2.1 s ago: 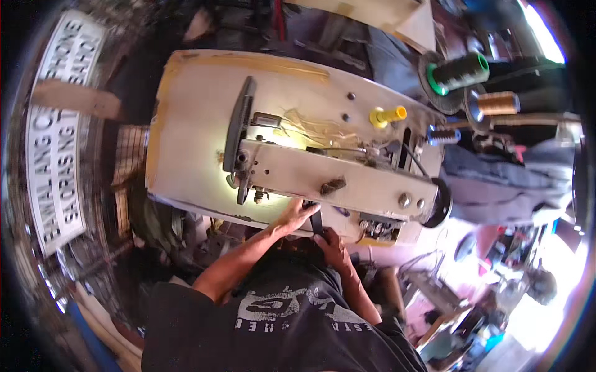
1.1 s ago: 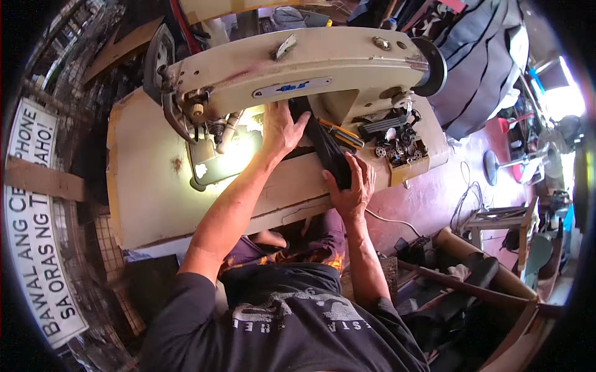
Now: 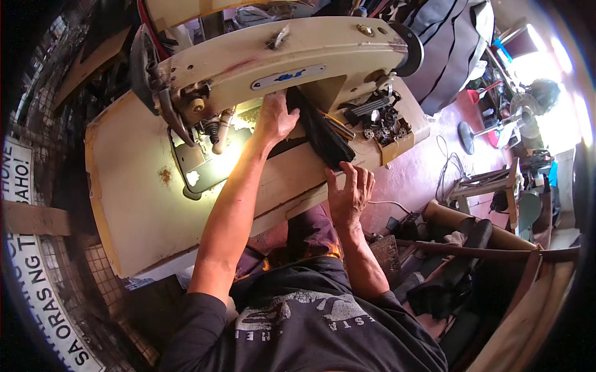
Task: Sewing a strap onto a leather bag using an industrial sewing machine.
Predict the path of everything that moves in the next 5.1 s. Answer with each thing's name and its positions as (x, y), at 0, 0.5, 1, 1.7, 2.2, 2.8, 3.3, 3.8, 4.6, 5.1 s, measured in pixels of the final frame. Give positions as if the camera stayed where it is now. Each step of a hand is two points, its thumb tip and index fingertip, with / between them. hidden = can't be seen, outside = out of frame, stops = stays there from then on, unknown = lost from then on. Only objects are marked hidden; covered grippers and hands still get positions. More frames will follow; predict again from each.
long black leather strap: (290, 145) (290, 145) (286, 169) (227, 190) (225, 193) (224, 193) (251, 189) (283, 173) (288, 206) (320, 210)
left hand: (298, 108)/(290, 78) (267, 122)/(266, 87) (293, 202)/(297, 191) (179, 183)/(172, 167) (184, 202)/(174, 182) (182, 213)/(169, 184) (230, 260)/(230, 249) (218, 216)/(196, 191) (268, 171)/(259, 153) (270, 233)/(271, 213)
right hand: (331, 172)/(344, 162) (324, 173)/(327, 158) (306, 189)/(309, 181) (273, 184)/(271, 175) (273, 190)/(270, 177) (274, 191)/(272, 178) (270, 233)/(275, 219) (288, 218)/(280, 210) (306, 247)/(294, 243) (321, 226)/(305, 220)

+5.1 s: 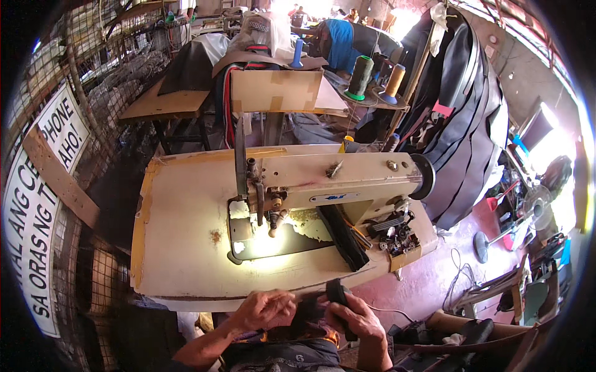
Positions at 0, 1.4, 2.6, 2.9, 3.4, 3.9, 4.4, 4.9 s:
long black leather strap: (334, 296) (257, 239) (247, 236) (221, 244) (247, 259) (257, 257) stops
left hand: (290, 305)/(293, 292) (230, 230)/(231, 225) (159, 220)/(159, 214) (132, 206)/(133, 204) (138, 191)/(138, 193) (137, 190)/(138, 195) (134, 188)/(135, 193) (124, 194)/(123, 193)
right hand: (334, 305)/(322, 300) (300, 270)/(296, 246) (318, 278)/(310, 253) (311, 296)/(301, 287) (354, 297)/(355, 292) (370, 288)/(373, 280) (373, 288)/(375, 280) (377, 292)/(379, 288)

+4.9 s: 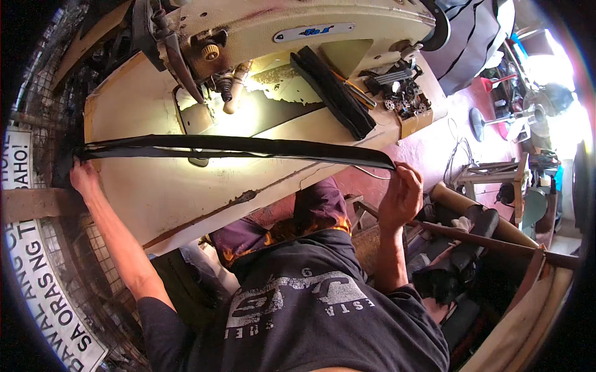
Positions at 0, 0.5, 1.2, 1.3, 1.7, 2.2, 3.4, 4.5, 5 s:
long black leather strap: (233, 146) (224, 167) (186, 165) (179, 166) (151, 179) (166, 188) (165, 181) (150, 182) (156, 189)
long black leather strap: hidden (224, 152) (199, 161) (192, 163) (163, 175) (189, 182) (181, 168) (193, 192) (187, 192)
left hand: (81, 155)/(81, 154) (80, 160)/(79, 160) (81, 152)/(81, 156) (85, 147)/(84, 151) (114, 122)/(116, 113) (144, 119)/(145, 109) (133, 117)/(146, 111) (109, 124)/(117, 115) (123, 123)/(133, 123)
right hand: (391, 170)/(395, 164) (361, 172)/(375, 160) (258, 187)/(253, 176) (217, 188)/(206, 176) (156, 153)/(157, 130) (156, 130)/(156, 134) (159, 122)/(158, 129) (157, 142)/(157, 111) (157, 140)/(152, 112)

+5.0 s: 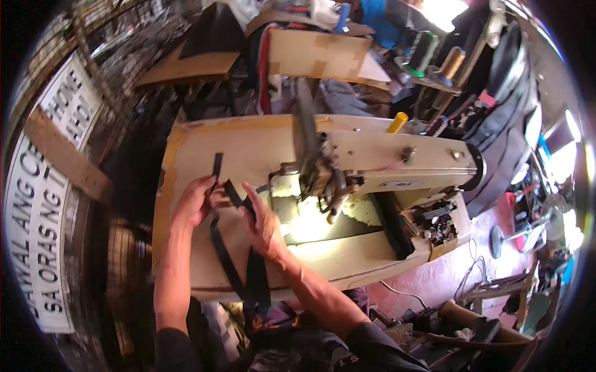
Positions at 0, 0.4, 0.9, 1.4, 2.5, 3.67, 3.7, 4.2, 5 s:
long black leather strap: (222, 246) (221, 243) (222, 250) (224, 253) (226, 246) (213, 247) (215, 250) (351, 279) (319, 270)
long black leather strap: (256, 262) (257, 264) (258, 268) (260, 270) (262, 269) (259, 287) (265, 292) (402, 308) (453, 355)
left hand: (213, 175)/(222, 181) (204, 167)/(214, 175) (214, 171)/(221, 180) (222, 173)/(231, 181) (208, 168)/(216, 167) (215, 194)/(220, 196) (214, 194)/(220, 196) (339, 265)/(339, 267) (310, 248)/(314, 244)
right hand: (244, 209)/(248, 184) (246, 212)/(239, 193) (239, 215)/(256, 181) (231, 227)/(231, 220) (236, 221)/(243, 189) (241, 243)/(242, 232) (242, 249)/(244, 239) (417, 311)/(418, 297) (473, 349)/(476, 345)

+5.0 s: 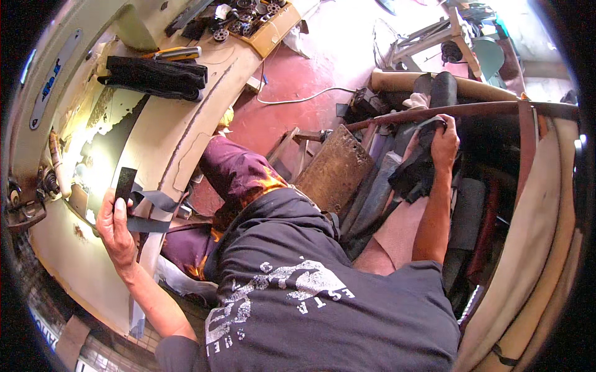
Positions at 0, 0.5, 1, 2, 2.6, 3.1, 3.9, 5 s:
long black leather strap: (152, 200) (148, 202) (145, 206) (137, 246) (106, 190) (104, 184) (103, 189) (105, 192)
long black leather strap: (421, 139) (435, 96) (351, 148) hidden hidden hidden hidden hidden
left hand: (117, 201)/(123, 188) (112, 203)/(120, 199) (106, 208)/(114, 200) (148, 245)/(147, 235) (88, 190)/(89, 186) (92, 190)/(89, 184) (96, 203)/(92, 200) (110, 213)/(84, 197)
right hand: (442, 123)/(443, 115) (446, 90)/(451, 91) (373, 142)/(380, 144) (170, 277)/(134, 215) (113, 180)/(118, 174) (114, 175)/(110, 168) (125, 175)/(105, 182) (117, 177)/(90, 190)

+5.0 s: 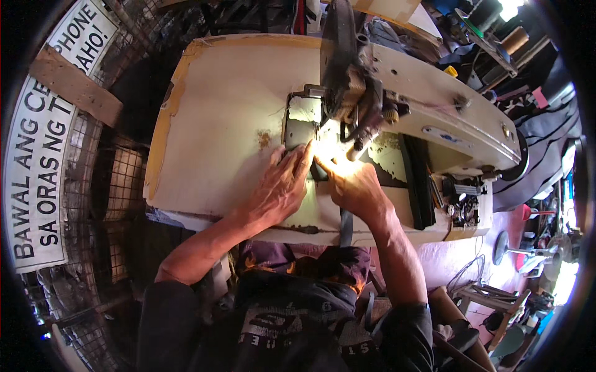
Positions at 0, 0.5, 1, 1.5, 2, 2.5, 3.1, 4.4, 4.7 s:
long black leather strap: (323, 170) (328, 188) (326, 185) (324, 185) (319, 174) (319, 180) (309, 173) (319, 178) (320, 179)
left hand: (301, 179)/(312, 147) (299, 158)/(311, 146) (319, 163)/(314, 147) (321, 165)/(314, 145) (314, 157)/(307, 139) (321, 170)/(308, 139) (306, 147)/(309, 130) (314, 153)/(302, 122) (314, 160)/(301, 122)
right hand: (337, 179)/(316, 150) (340, 206)/(345, 186) (340, 224)/(338, 200) (339, 225)/(337, 198) (336, 220)/(332, 189) (334, 218)/(331, 188) (320, 194)/(317, 166) (338, 227)/(333, 204) (338, 228)/(331, 204)

